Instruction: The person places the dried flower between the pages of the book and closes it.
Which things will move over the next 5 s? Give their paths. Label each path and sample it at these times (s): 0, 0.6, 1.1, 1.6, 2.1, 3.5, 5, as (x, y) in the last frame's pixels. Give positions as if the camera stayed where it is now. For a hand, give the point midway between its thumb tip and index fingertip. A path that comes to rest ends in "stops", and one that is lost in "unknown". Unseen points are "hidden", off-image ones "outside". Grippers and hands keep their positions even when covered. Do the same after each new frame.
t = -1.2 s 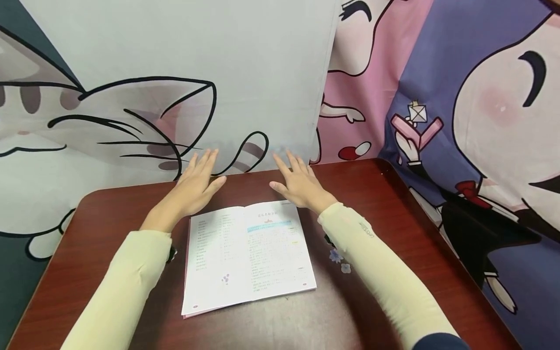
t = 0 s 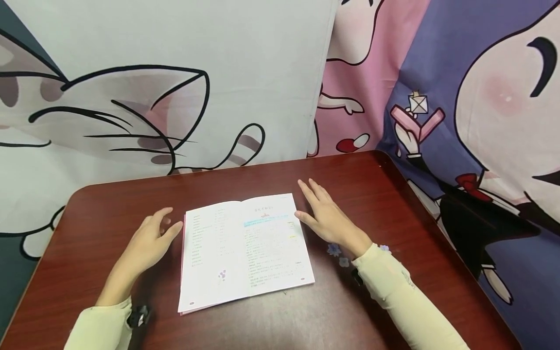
purple dried flower with rounded petals: (385, 249) (385, 249) (385, 249) (385, 249) (385, 249) (385, 249) (371, 248)
left hand: (174, 216) (176, 244) (180, 249) (186, 246) (186, 243) (186, 242) (182, 241)
right hand: (296, 197) (300, 208) (303, 207) (311, 206) (316, 208) (378, 239) (377, 250)

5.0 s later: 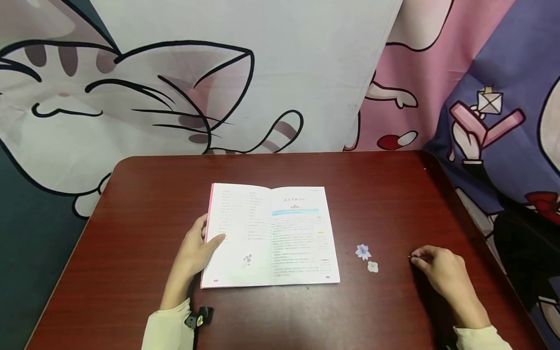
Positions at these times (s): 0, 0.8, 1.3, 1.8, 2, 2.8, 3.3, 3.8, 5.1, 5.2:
purple dried flower with rounded petals: (411, 258) (357, 231) (317, 223) (308, 226) stops
right hand: (414, 260) (359, 230) (321, 223) (311, 225) (309, 226) (303, 229) (304, 229) (303, 228) (310, 224) (316, 221)

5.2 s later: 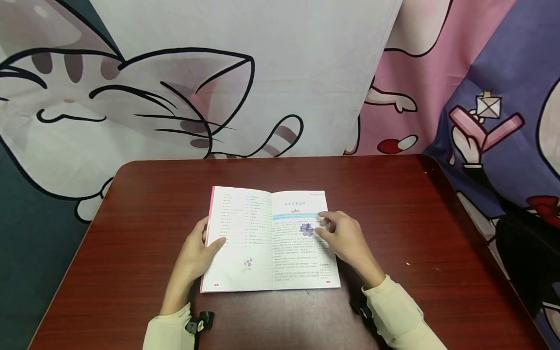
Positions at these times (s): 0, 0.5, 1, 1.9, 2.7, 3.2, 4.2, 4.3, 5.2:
purple dried flower with rounded petals: (306, 229) (306, 229) (306, 229) (306, 229) (304, 225) (288, 223) hidden hidden hidden
right hand: (317, 224) (329, 226) (326, 228) (326, 225) (320, 215) (306, 215) (251, 244) (251, 245) (298, 222)

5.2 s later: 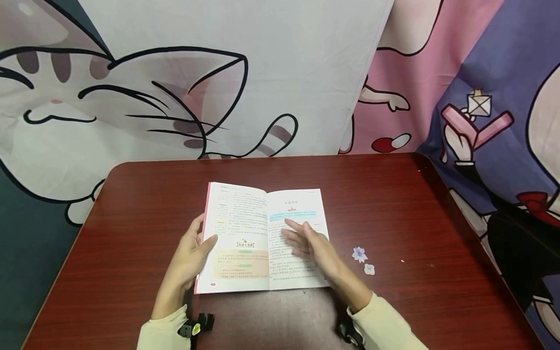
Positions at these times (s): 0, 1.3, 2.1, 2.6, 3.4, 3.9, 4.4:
right hand: (293, 222) (362, 214) (357, 235) (359, 254) stops

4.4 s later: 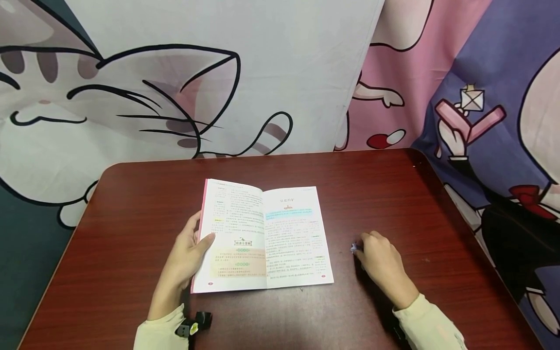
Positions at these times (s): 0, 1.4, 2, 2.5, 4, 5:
blue-violet dried flower with pointed petals: (353, 248) (309, 232) (296, 232) stops
right hand: (359, 251) (313, 236) (299, 236) (293, 240) (299, 231) (320, 229)

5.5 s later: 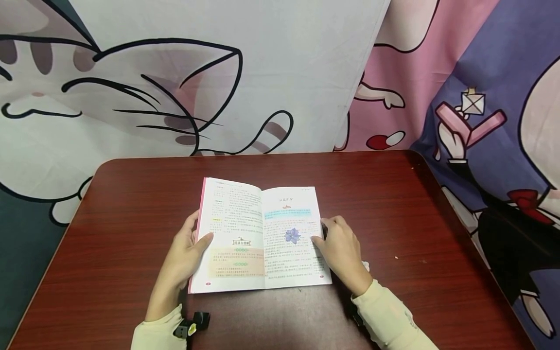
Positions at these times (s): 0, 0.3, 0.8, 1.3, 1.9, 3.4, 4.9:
right hand: (317, 230) (319, 231) (321, 216) (318, 213) (268, 223) (252, 249) (324, 226)

